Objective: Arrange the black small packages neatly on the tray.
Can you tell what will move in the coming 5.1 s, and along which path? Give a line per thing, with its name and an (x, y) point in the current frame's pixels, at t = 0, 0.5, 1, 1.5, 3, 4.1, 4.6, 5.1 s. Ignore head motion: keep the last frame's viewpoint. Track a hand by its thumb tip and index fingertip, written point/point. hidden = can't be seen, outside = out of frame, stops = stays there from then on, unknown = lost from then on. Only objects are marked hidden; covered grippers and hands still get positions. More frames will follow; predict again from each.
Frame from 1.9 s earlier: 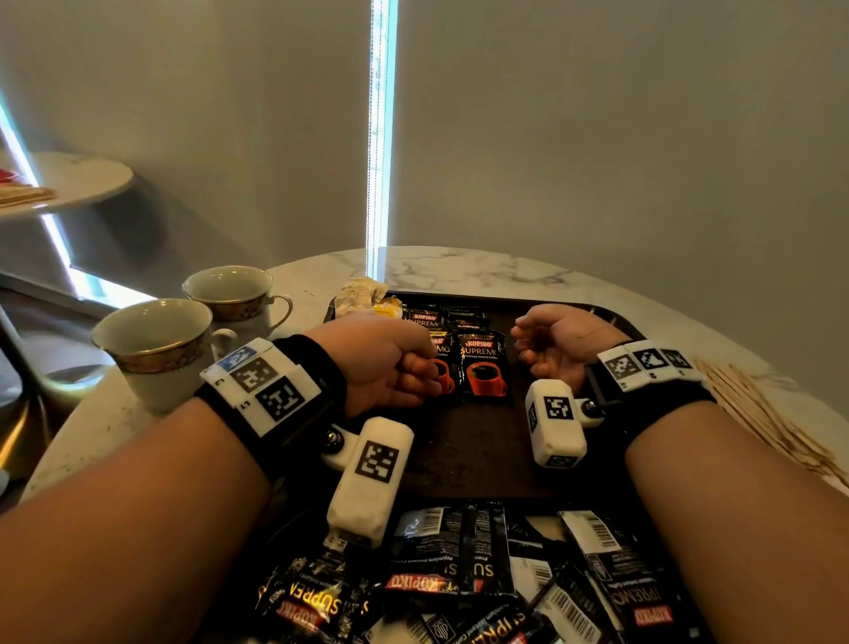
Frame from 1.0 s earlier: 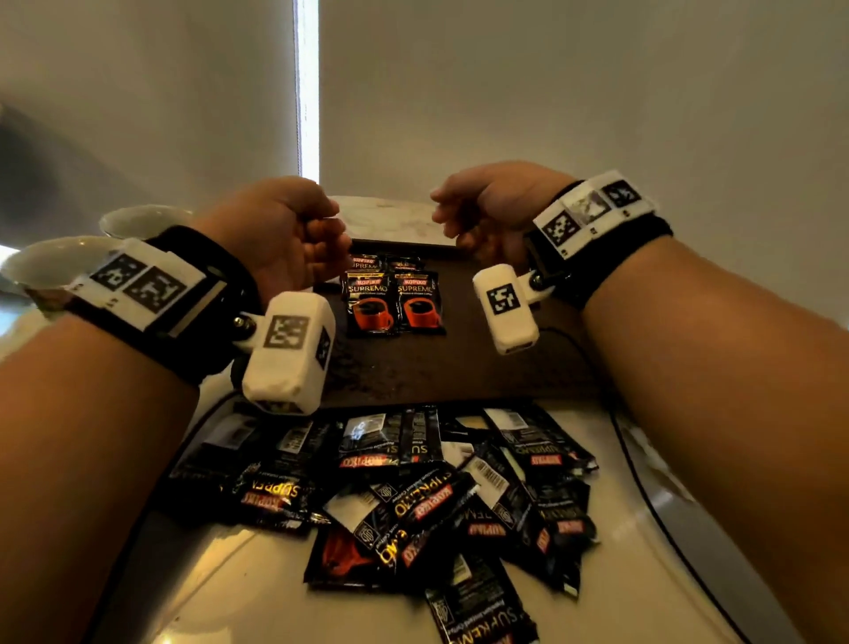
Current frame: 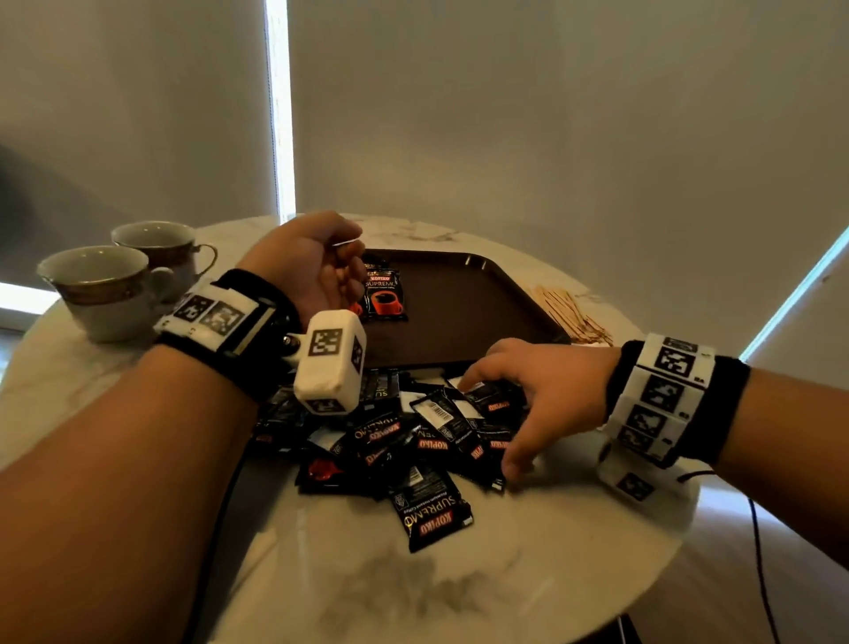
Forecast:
stack of black coffee sachets: hidden hidden hidden (361, 253) (313, 253) (367, 256) (337, 252) (347, 256)
black coffee sachet: (492, 398) (485, 363) (430, 247) hidden hidden hidden hidden hidden
black coffee sachet: (430, 506) (430, 506) (430, 506) (430, 506) (430, 506) (430, 506) (432, 503) (452, 460)
black coffee sachet: (446, 422) (446, 422) (446, 422) (446, 422) (429, 404) (375, 251) hidden hidden
left hand: (358, 233)/(356, 239) (360, 235)/(365, 242) (402, 207)/(450, 273) (351, 202)/(361, 216) (331, 220)/(332, 224) (360, 226)/(385, 244) (332, 213)/(358, 236) (333, 206)/(366, 232)
right hand: (500, 468)/(459, 384) (499, 373)/(471, 367) (428, 266)/(402, 240) (456, 389)/(450, 352) (433, 429)/(443, 402) (400, 282)/(412, 276) (439, 532)/(412, 447) (451, 486)/(438, 443)

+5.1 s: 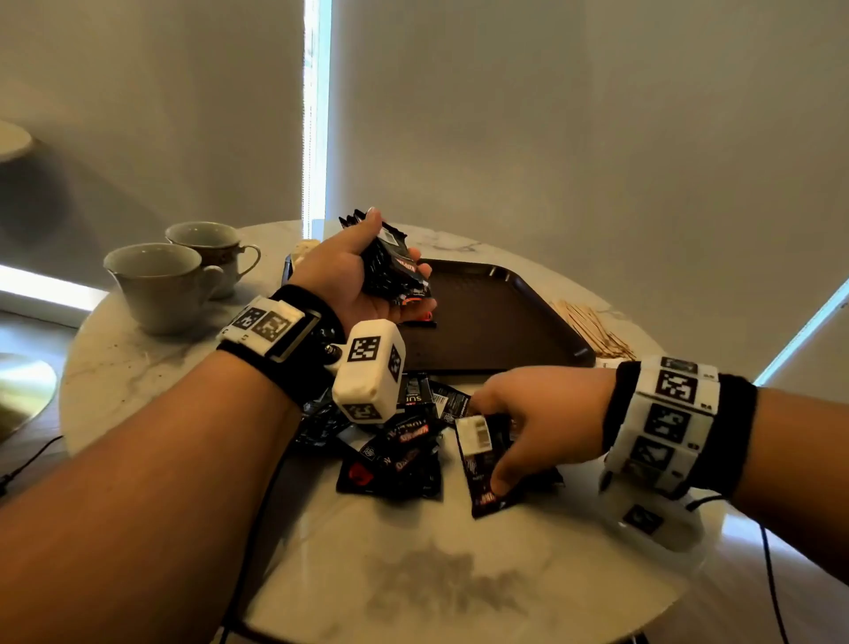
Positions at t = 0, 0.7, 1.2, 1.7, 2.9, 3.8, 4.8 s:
stack of black coffee sachets: (390, 262) (429, 284) (438, 267) (410, 275) (416, 280) (373, 257) (419, 280)
black coffee sachet: (486, 462) (454, 291) hidden hidden hidden hidden hidden
black coffee sachet: hidden (517, 415) (517, 415) (517, 415) (435, 260) hidden hidden
black coffee sachet: (451, 402) (451, 402) (451, 402) (451, 402) (451, 402) (469, 403) (441, 268)
left hand: (380, 214)/(409, 240) (450, 254)/(474, 272) (423, 239)/(472, 254) (422, 228)/(443, 239) (419, 225)/(445, 239) (383, 214)/(387, 225) (424, 231)/(466, 262)
right hand: (484, 487)/(470, 445) (446, 278)/(462, 255) (438, 320)/(455, 270) (451, 318)/(483, 297) (438, 281)/(434, 287) (482, 433)/(480, 403) (428, 334)/(451, 271)

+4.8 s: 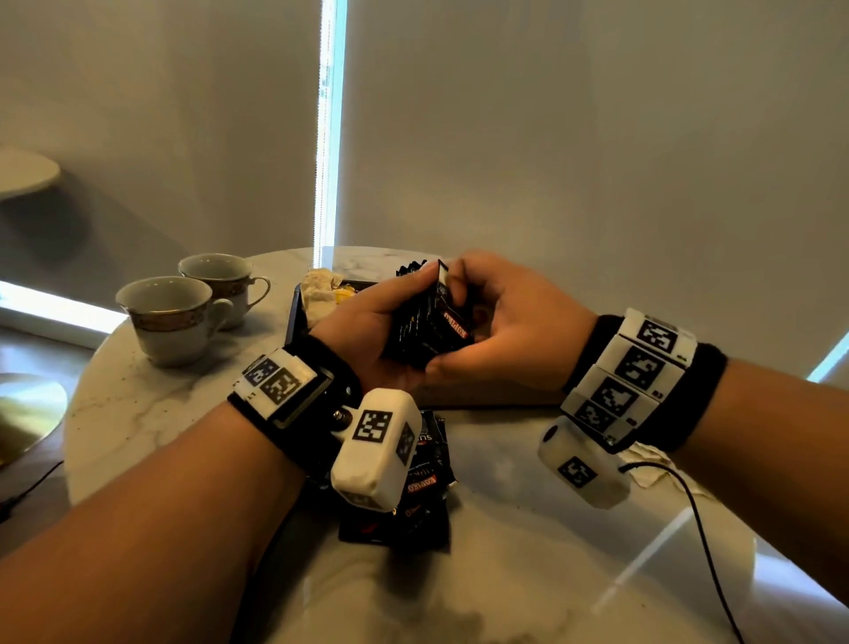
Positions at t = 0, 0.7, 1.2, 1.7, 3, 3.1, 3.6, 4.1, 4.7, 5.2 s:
stack of black coffee sachets: (428, 319) (334, 265) (348, 277) (356, 284) (412, 305) (415, 308) (426, 305) (417, 317) (343, 244) (326, 286)
black coffee sachet: hidden (412, 479) (421, 448) (456, 393) (438, 295) (441, 298) hidden hidden hidden hidden
black coffee sachet: hidden hidden hidden hidden hidden hidden hidden hidden (366, 215) (421, 239)
left hand: (433, 269)/(476, 300) (327, 221)/(373, 239) (345, 233)/(383, 249) (357, 243)/(376, 249) (413, 265)/(451, 282) (414, 265)/(451, 282) (405, 270)/(446, 287) (424, 283)/(452, 287) (346, 209)/(386, 226) (334, 257)/(360, 275)
right hand: (437, 375)/(461, 310) (420, 535)/(361, 403) (434, 491)/(386, 431) (464, 397)/(432, 390) (404, 361)/(435, 281) (402, 363)/(439, 289) (418, 349)/(437, 288) (401, 379)/(412, 288) (394, 237)/(385, 207) (432, 259)/(431, 259)

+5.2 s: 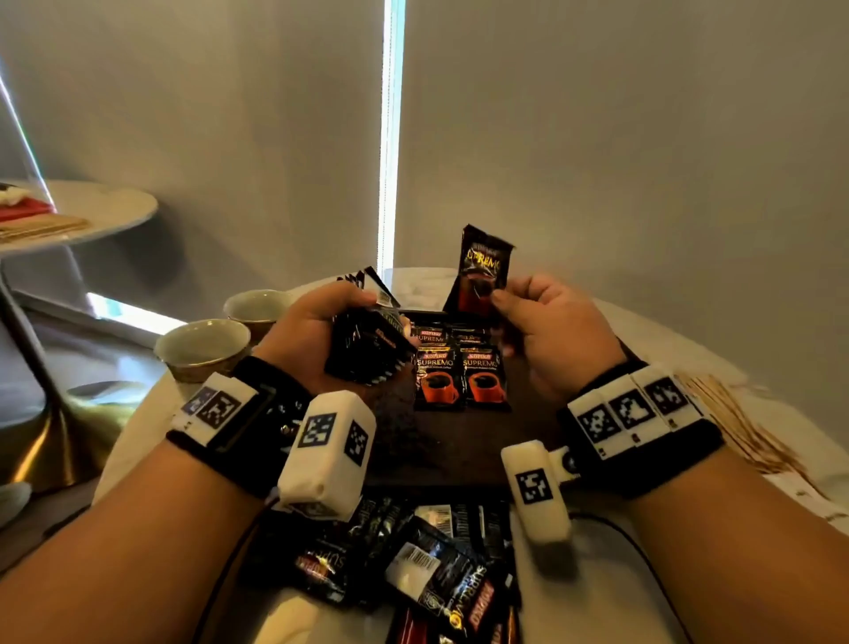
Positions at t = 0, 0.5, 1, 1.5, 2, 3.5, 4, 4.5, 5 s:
stack of black coffee sachets: (366, 333) (324, 316) (308, 291) (311, 295) (316, 299) (318, 308) stops
black coffee sachet: (479, 274) (407, 335) (348, 352) (347, 360) stops
black coffee sachet: hidden hidden hidden hidden hidden (416, 300) (391, 358) (390, 373) hidden
left hand: (375, 300)/(405, 318) (330, 284)/(346, 296) (312, 266)/(324, 277) (314, 268)/(322, 277) (313, 272)/(335, 279) (325, 261)/(331, 276) (319, 258)/(322, 272) stops
right hand: (494, 294)/(492, 296) (443, 356)/(443, 338) (385, 356)/(379, 368) (384, 363)/(385, 366) (386, 357)/(386, 355) (423, 301)/(436, 264) (408, 341)/(400, 328) (404, 336)/(406, 329) (374, 390)/(376, 395)

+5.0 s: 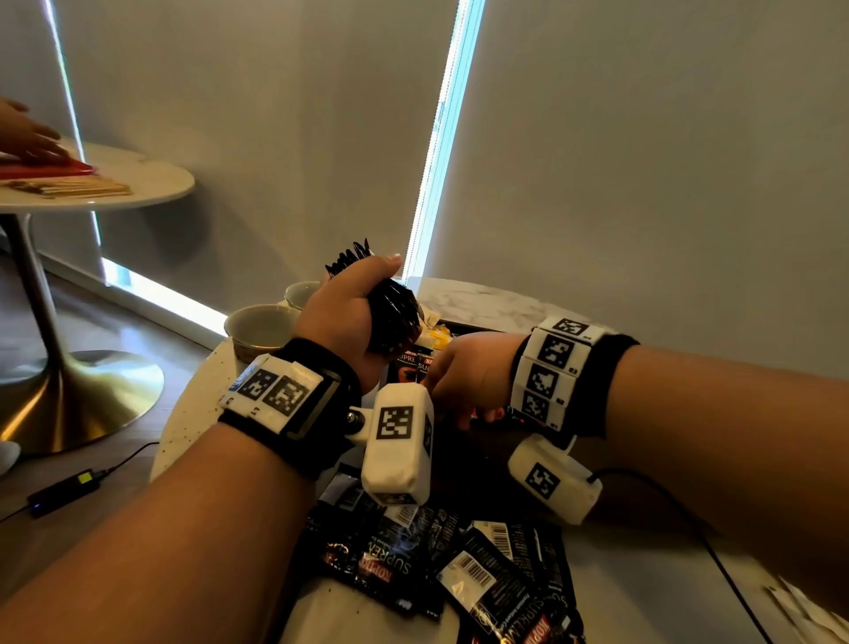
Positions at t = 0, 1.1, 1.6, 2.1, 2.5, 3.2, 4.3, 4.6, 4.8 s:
stack of black coffee sachets: (390, 308) (390, 310) (402, 311) (407, 330) (362, 287) (366, 291) (416, 329) (415, 334) (414, 335)
black coffee sachet: hidden hidden hidden (426, 311) (458, 328) (409, 358) hidden hidden hidden
left hand: (402, 258)/(390, 274) (402, 259)/(394, 277) (406, 274)/(423, 284) (414, 268)/(436, 303) (361, 232)/(369, 256) (363, 234)/(372, 256) (413, 291)/(428, 284) (411, 298)/(437, 305) (417, 298)/(441, 315)
right hand: (428, 397)/(426, 402) (432, 405)/(429, 391) (435, 316)/(430, 251) (443, 328)/(422, 303) (464, 327)/(472, 303) (433, 367)/(434, 365) (454, 330)/(443, 293) (455, 334)/(441, 302) (463, 318)/(450, 300)

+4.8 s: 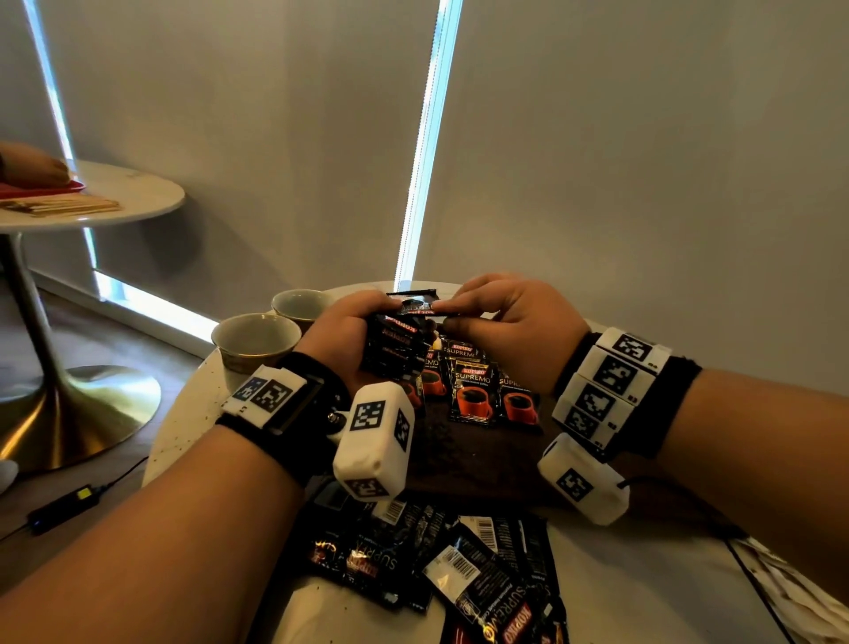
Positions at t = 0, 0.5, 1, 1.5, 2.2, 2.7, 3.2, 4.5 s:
stack of black coffee sachets: (397, 339) (372, 335) (384, 346) (386, 348) (389, 336) (399, 343) (383, 341) (360, 333)
black coffee sachet: (419, 304) (446, 366) (429, 384) (425, 386) (424, 388) (424, 388) (424, 388) hidden
black coffee sachet: hidden hidden hidden hidden hidden (444, 330) (447, 301) (398, 384)
left hand: (398, 302)/(423, 317) (380, 291)/(385, 305) (396, 308)/(399, 323) (397, 306)/(403, 322) (392, 301)/(408, 308) (414, 309)/(422, 322) (396, 284)/(407, 311) (374, 271)/(381, 294)
right hand: (442, 320)/(429, 303) (464, 339)/(449, 335) (441, 344)/(433, 341) (442, 348)/(432, 344) (449, 336)/(428, 310) (446, 345)/(415, 315) (460, 298)/(446, 284) (419, 367)/(415, 361)

